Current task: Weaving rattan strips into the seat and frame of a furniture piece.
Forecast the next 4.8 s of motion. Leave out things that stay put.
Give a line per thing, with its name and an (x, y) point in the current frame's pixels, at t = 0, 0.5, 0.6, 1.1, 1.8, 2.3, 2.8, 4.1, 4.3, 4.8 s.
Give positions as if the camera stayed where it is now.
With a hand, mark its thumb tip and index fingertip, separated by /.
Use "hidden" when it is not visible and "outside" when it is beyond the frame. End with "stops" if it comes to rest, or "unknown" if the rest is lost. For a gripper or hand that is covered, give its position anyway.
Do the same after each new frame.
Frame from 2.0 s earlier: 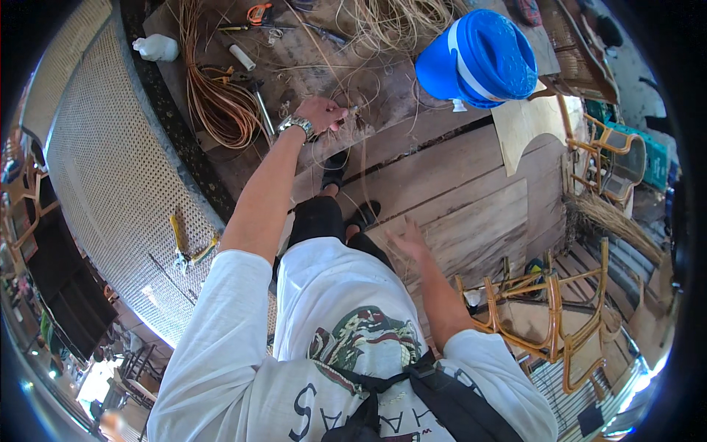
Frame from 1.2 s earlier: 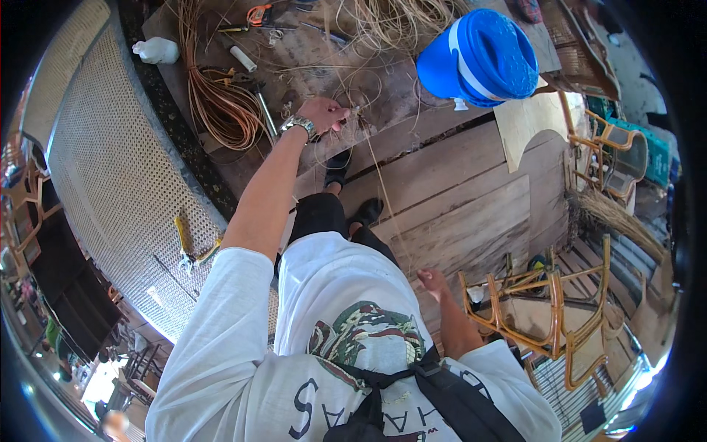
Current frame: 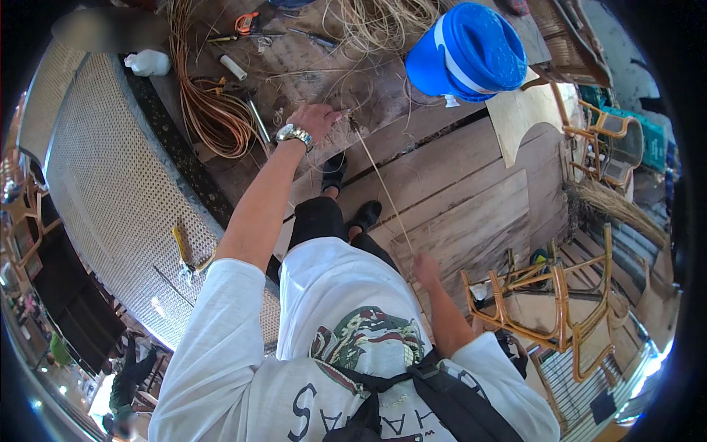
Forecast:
thin rattan strip: (383, 185) (436, 244) (435, 230) (447, 269) (468, 210) (404, 187) (261, 70) (362, 124) (327, 69) (343, 113)
small metal knife blade: (342, 114) (319, 123) (343, 131) (345, 113) hidden hidden hidden hidden hidden (317, 89)
left hand: (340, 114)/(332, 118) (335, 134)/(313, 125) (349, 141)/(328, 121) (341, 115)/(350, 105) (373, 252)/(373, 241) (391, 153)/(394, 153) unknown
right hand: (415, 256)/(418, 257) (440, 267)/(435, 270) (436, 248)/(431, 251) (446, 282)/(442, 285) (462, 231)/(458, 226) (419, 219)/(412, 219) (389, 191)/(385, 194) (402, 196)/(396, 202) (372, 140)/(370, 146) (360, 140)/(362, 143)

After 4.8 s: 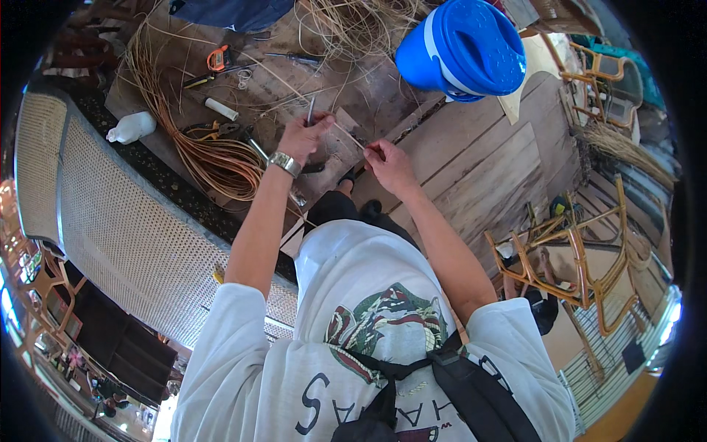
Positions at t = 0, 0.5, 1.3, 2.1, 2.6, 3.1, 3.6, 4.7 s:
thin rattan strip: (342, 129) (347, 130) (324, 109) (336, 117) (334, 114) (360, 141) (344, 121) (388, 166)
small metal knife blade: (310, 112) (310, 107) (275, 77) (337, 129) stops
left hand: (331, 117)/(330, 118) (324, 107)/(324, 108) (279, 80)/(269, 84) (334, 135)/(329, 135) stops
right hand: (365, 152)/(367, 153) (376, 159)/(377, 156) (372, 161)/(372, 157) (372, 158)/(375, 154) (372, 154)/(377, 157) (399, 196)/(404, 185) (380, 160)/(385, 170) (439, 234)/(445, 235)

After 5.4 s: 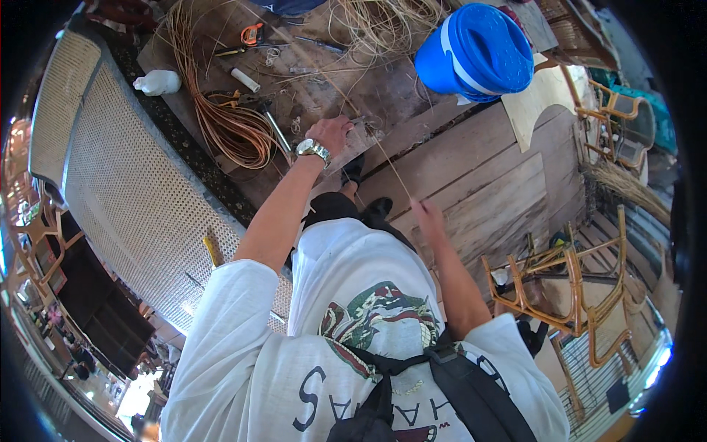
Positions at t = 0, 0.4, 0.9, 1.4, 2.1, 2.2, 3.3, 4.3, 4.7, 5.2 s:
thin rattan strip: (390, 162) (383, 143) (390, 159) (375, 133) (479, 269) (479, 262) (473, 173) (481, 154) (336, 249) (358, 271)
small metal knife blade: (355, 122) (359, 122) (361, 123) (358, 121) (338, 115) (344, 114) (369, 194) (349, 209) (314, 257) (319, 323)
left hand: (354, 126)/(350, 126) (351, 126)/(347, 127) (353, 125)/(349, 125) (352, 125)/(348, 126) (347, 122)/(344, 113) (348, 122)/(345, 111) (375, 204)/(372, 195) (349, 217)/(346, 213) (326, 251)/(331, 242) (316, 325)/(314, 319)
right hand: (415, 204)/(419, 212) (398, 181)/(410, 166) (409, 193)/(408, 205) (382, 145)/(384, 158) (478, 332)/(474, 334) (476, 321)/(470, 323) (487, 196)/(482, 198) (485, 166)/(483, 168) (367, 247)/(368, 248) (348, 160)/(339, 154)

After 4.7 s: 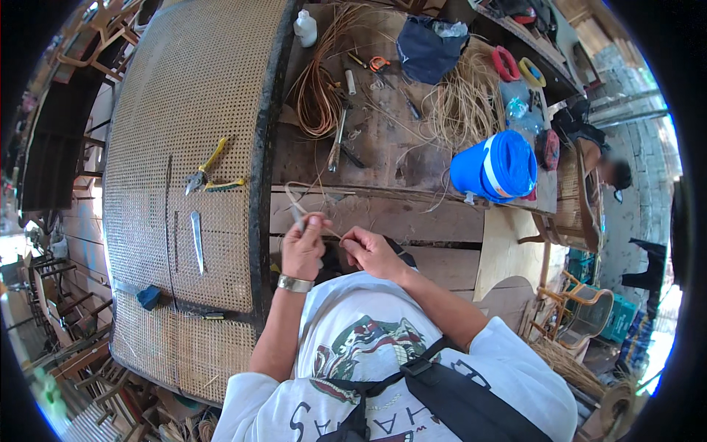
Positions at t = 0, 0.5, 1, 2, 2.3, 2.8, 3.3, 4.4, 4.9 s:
thin rattan strip: (320, 225) (312, 269) (263, 288) (271, 255) (320, 275) (401, 261) (410, 233) (307, 274) (347, 230)
small metal knife blade: (298, 218) (242, 293) (258, 292) (290, 289) (310, 300) (379, 255) (379, 247) (273, 256) (171, 170)
yellow-handled pruning shears: (209, 175) (209, 175) (209, 175) (288, 252) (315, 240) (415, 241) (445, 273) (373, 124) (373, 124)
left hand: (314, 218)/(321, 217) (237, 292)/(240, 285) (285, 296)/(288, 294) (306, 295)/(307, 289) (326, 307)/(328, 302) (395, 265)/(397, 259) (392, 260)/(391, 260) (288, 261)/(289, 263) (179, 170)/(183, 174)
right hand: (345, 243)/(343, 246) (366, 181)/(361, 176) (241, 183)/(226, 148) (310, 263)/(287, 258) (344, 249)/(310, 245) (449, 257)/(402, 242) (440, 287)/(437, 274) (338, 155)/(353, 146) (448, 264)/(445, 267)

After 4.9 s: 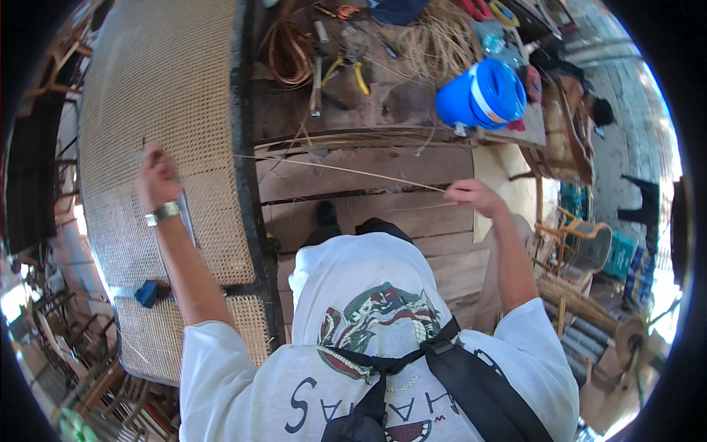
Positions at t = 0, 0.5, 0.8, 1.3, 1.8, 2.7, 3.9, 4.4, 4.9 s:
thin rattan strip: (342, 169) (418, 194) (424, 193) (442, 210) (446, 199) (425, 172) (426, 195) (432, 198) (448, 208)
small metal knife blade: (145, 149) (298, 160) (388, 178) (388, 183) (379, 184) (360, 186) (420, 182) (303, 158) (440, 204)
left hand: (153, 146)/(158, 149) (321, 114)/(329, 109) (395, 193)/(381, 196) (395, 190)/(381, 196) (384, 216)/(377, 217) (384, 190)/(380, 197) (424, 194)/(409, 189) (311, 171)/(288, 169) (444, 218)/(439, 222)
right hand: (451, 194)/(448, 198) (466, 206)/(463, 203) (458, 196)/(456, 196) (470, 209)/(468, 206) (509, 187)/(509, 187) (438, 192)/(434, 198) (436, 197)/(429, 204) (506, 225)/(506, 227) (457, 214)/(456, 212)

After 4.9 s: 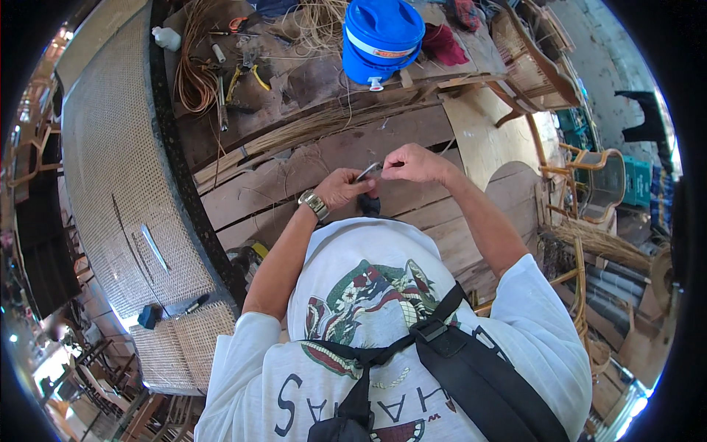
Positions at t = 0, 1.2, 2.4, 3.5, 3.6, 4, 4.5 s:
thin rattan strip: (378, 173) (351, 223) (350, 285) (290, 327) stops
small metal knife blade: (367, 171) hidden hidden (267, 387) (269, 386) (269, 388) (263, 391)
left hand: (374, 185)/(375, 191) (315, 355)/(317, 358) (315, 340)/(315, 339) (280, 382)/(286, 383) (281, 381)/(287, 382) (281, 384)/(286, 385) (273, 387)/(277, 388)
right hand: (388, 177)/(391, 175) (379, 130)/(385, 129) (396, 211)/(401, 205) (300, 255)/(306, 249) (302, 251)/(309, 245) (308, 234)/(315, 228) (305, 250)/(312, 245)

